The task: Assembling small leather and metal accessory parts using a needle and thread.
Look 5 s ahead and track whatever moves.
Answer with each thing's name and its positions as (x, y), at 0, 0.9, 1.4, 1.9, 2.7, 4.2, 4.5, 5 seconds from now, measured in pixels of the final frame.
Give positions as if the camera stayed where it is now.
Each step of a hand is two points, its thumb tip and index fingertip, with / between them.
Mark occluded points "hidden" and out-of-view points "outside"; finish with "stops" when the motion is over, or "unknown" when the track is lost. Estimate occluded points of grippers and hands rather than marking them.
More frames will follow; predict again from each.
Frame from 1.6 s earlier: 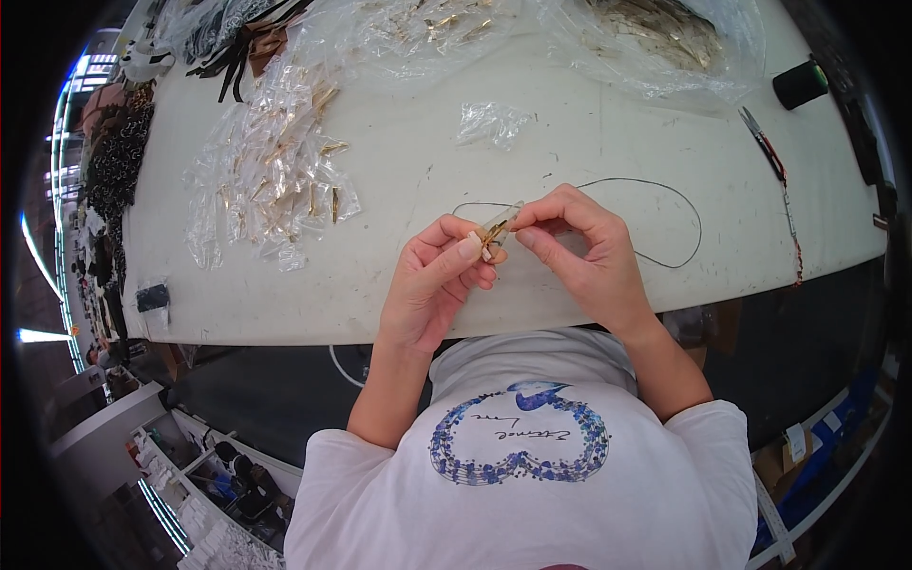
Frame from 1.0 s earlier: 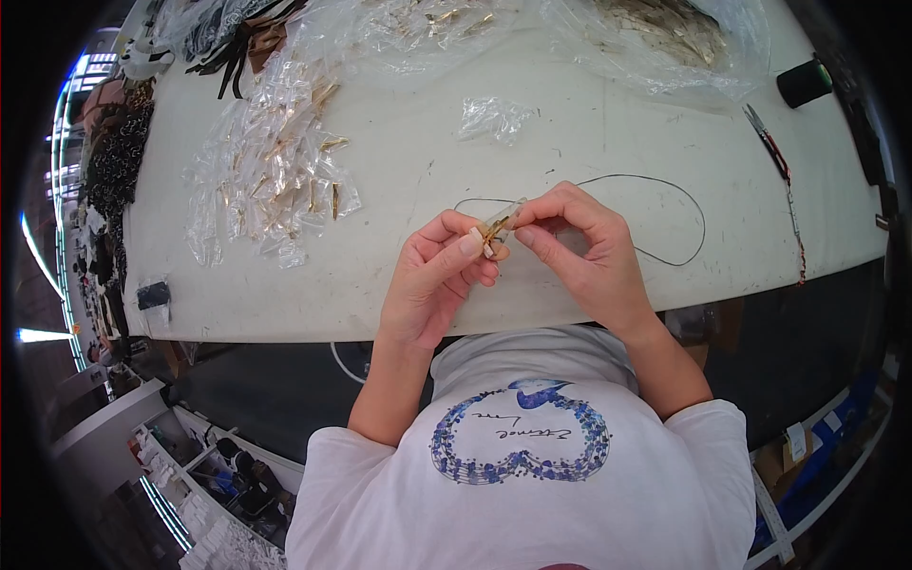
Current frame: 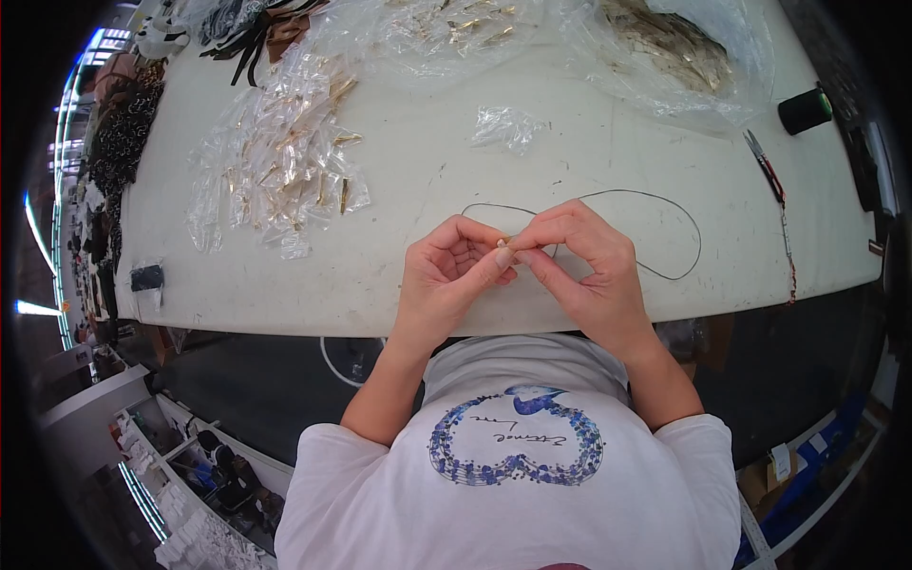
gold metal fitting with small leather tab: (503, 248) (325, 172) (412, 166) (485, 199) (493, 212) (352, 198) (324, 198) (450, 209)
needle with black thread: (648, 202) (584, 196) (610, 231) (678, 224) (667, 234) (618, 182) (604, 198) hidden
left hand: (505, 254)/(503, 244) (311, 194)/(316, 183) (377, 182)/(390, 171) (456, 217)/(459, 198) (477, 228)/(468, 206) (332, 217)/(344, 202) (311, 213)/(318, 201) (430, 212)/(439, 202)
right hand: (533, 260)/(525, 246) (873, 309)/(872, 297) (836, 257)/(832, 245) (528, 252)/(530, 213) (524, 243)/(525, 205) (844, 260)/(842, 247) (851, 309)/(850, 303) unknown

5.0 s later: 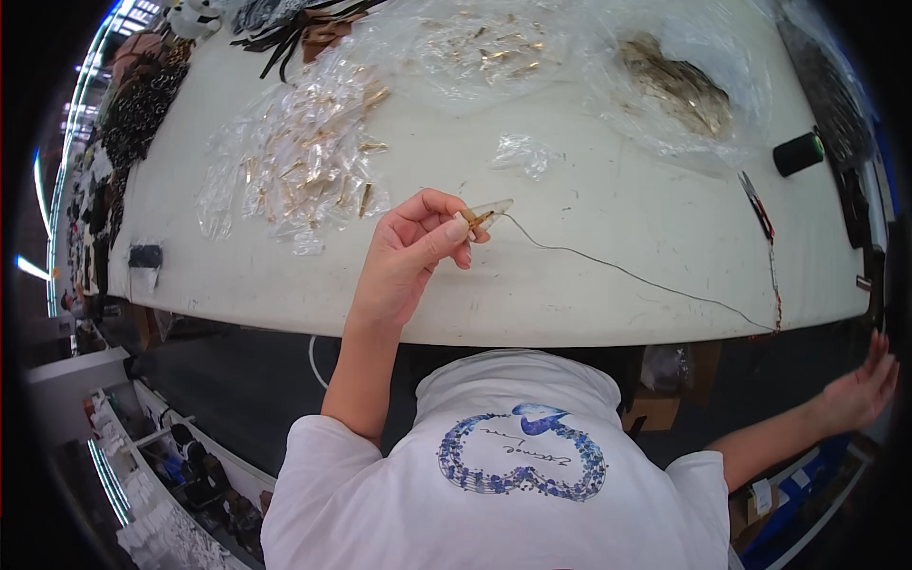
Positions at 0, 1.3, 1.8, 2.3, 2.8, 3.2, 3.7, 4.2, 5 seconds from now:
gold metal fitting with small leather tab: (477, 219) (539, 279) (539, 266) (462, 210) (340, 194) (502, 212) (531, 245) (528, 251) (527, 260)
needle with black thread: hidden (677, 240) (690, 241) (594, 245) (552, 257) (632, 259) (670, 250) stops
left hand: (460, 220)/(468, 213) (526, 282)/(527, 266) (534, 276)/(532, 262) (452, 224)/(449, 216) (333, 204)/(333, 195) (480, 222)/(486, 212) (512, 260)/(506, 240) (512, 264)/(507, 243) (512, 268)/(512, 249)

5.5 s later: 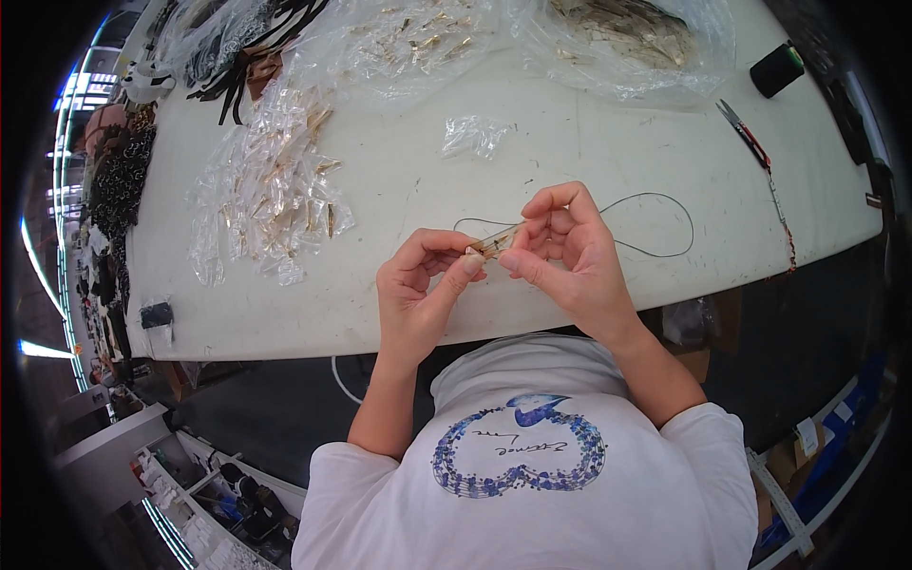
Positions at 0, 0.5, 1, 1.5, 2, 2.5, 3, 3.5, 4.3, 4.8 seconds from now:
gold metal fitting with small leather tab: (489, 247) (476, 264) (436, 262) (463, 280) (392, 227) (345, 209) (380, 214) (446, 226) (469, 253) (482, 253)
needle with black thread: (644, 205) (643, 209) (544, 232) (628, 221) (562, 181) (599, 185) (600, 207) (649, 164) (639, 173) (640, 174)
left hand: (473, 261)/(470, 245) (458, 260)/(471, 256) (410, 265)/(424, 255) (438, 275)/(453, 270) (368, 236)/(380, 228) (333, 226)/(342, 217) (362, 224)/(373, 219) (420, 229)/(431, 233) (451, 243)/(470, 236) (481, 258)/(478, 234)
right hand: (512, 261)/(532, 219) (513, 259)/(500, 249) (557, 220)/(553, 203) (490, 290)/(489, 276) (796, 177)/(790, 168) (855, 280)/(856, 268) (848, 208)/(846, 209) (525, 191)/(522, 191) (490, 253)/(487, 239) (496, 245)/(499, 233)

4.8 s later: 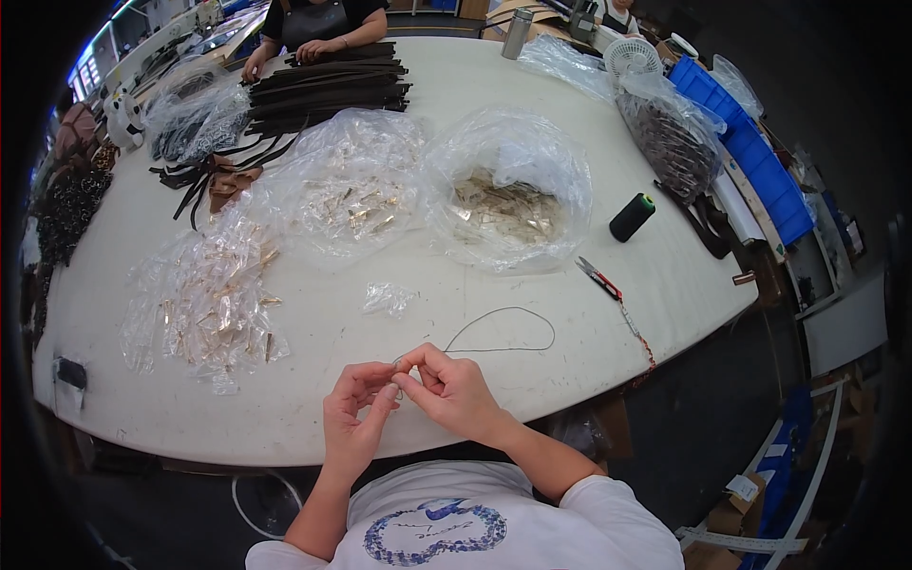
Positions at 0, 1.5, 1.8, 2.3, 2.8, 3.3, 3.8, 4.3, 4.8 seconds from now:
gold metal fitting with small leather tab: (393, 385) (391, 363) (377, 358) (363, 327) (384, 332) (382, 332) (381, 346) (391, 342) (388, 340)
needle with black thread: (506, 323) (472, 348) (467, 350) (489, 340) (496, 317) (487, 323) (504, 324) stops
left hand: (392, 388)/(390, 371) (391, 348)/(390, 342) (376, 342)/(372, 340) (362, 325)/(360, 321) (380, 323)/(379, 318) (381, 332)/(384, 317) (381, 332)/(382, 333) (387, 329)/(387, 327) (385, 327)/(386, 325)
right hand: (404, 379)/(405, 370) (492, 292)/(482, 324) (474, 266)/(469, 302) (549, 242)/(524, 234) (399, 334)/(395, 335) (413, 313)/(413, 312) (408, 332)/(415, 332) (414, 316)/(421, 317) (418, 315)/(424, 316)

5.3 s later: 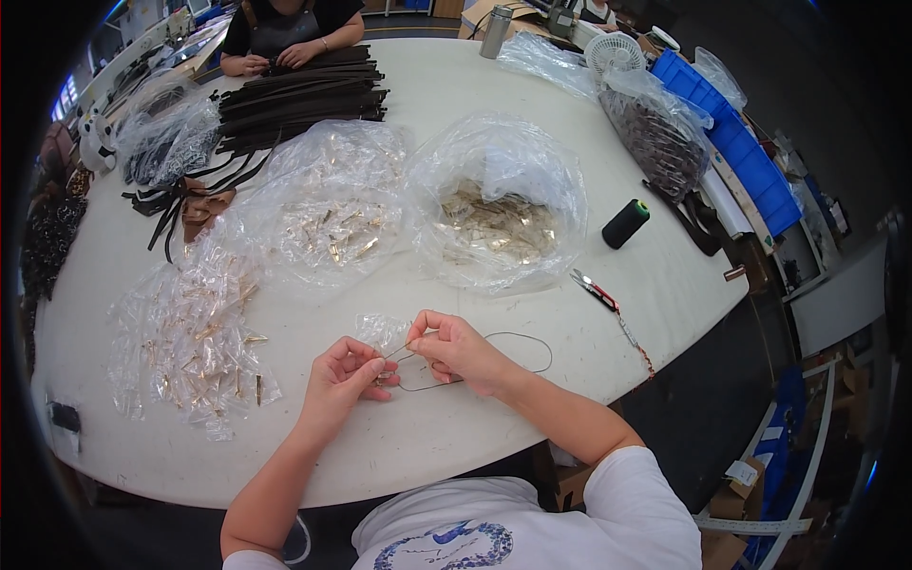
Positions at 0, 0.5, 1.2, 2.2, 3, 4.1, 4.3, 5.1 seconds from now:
gold metal fitting with small leather tab: (383, 372) (378, 371) (352, 360) (394, 409) (395, 411) (400, 423) (396, 427) (373, 417)
needle with black thread: (499, 348) (498, 347) (497, 350) (495, 371) (491, 375) (490, 380) (487, 383) (461, 391)
left hand: (379, 361)/(378, 358) (375, 357)/(372, 357) (352, 343)/(350, 346) (386, 409)/(390, 395) (392, 418)/(391, 396) (387, 421)/(395, 412) (390, 425)/(395, 417) (375, 419)/(370, 409)
right hand: (411, 344)/(416, 345) (412, 348)/(416, 346) (416, 339)/(420, 336) (439, 403)/(423, 399) (418, 417)/(417, 408) (404, 429)/(422, 416) (416, 415)/(423, 406) (536, 569)/outside

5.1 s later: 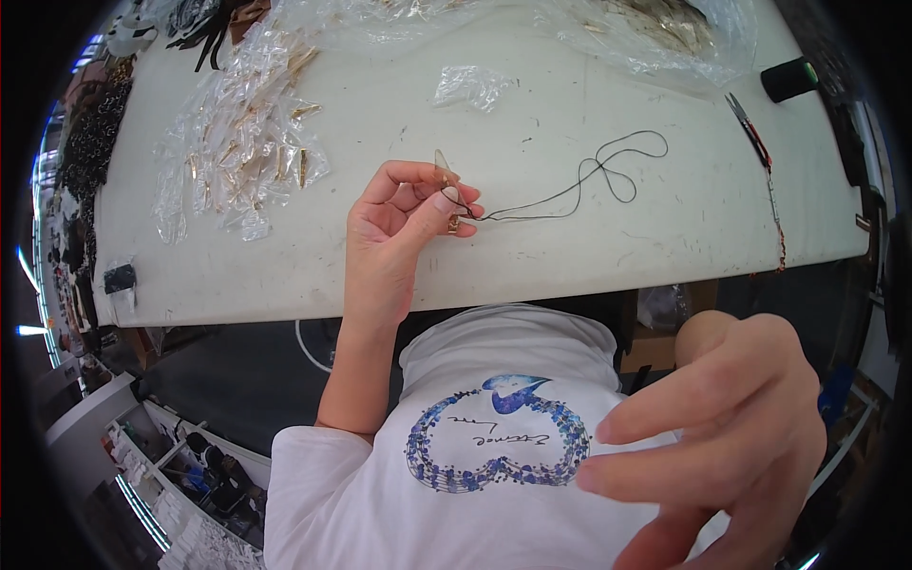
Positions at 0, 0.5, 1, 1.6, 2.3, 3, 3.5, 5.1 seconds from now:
gold metal fitting with small leather tab: (449, 192) (504, 181) (475, 183) (485, 184) (492, 181) (466, 165) (484, 168) (488, 185)
needle with black thread: (587, 178) (621, 155) (594, 172) (596, 172) (602, 171) (592, 173) (610, 153) (636, 168)
left hand: (450, 196)/(447, 180) (497, 198)/(497, 176) (470, 191)/(467, 177) (481, 192)/(480, 179) (487, 188)/(489, 176) (463, 174)/(466, 161) (480, 179)/(479, 164) (480, 192)/(479, 176)
right hand: (614, 532)/outside (516, 214)/(521, 200) unknown

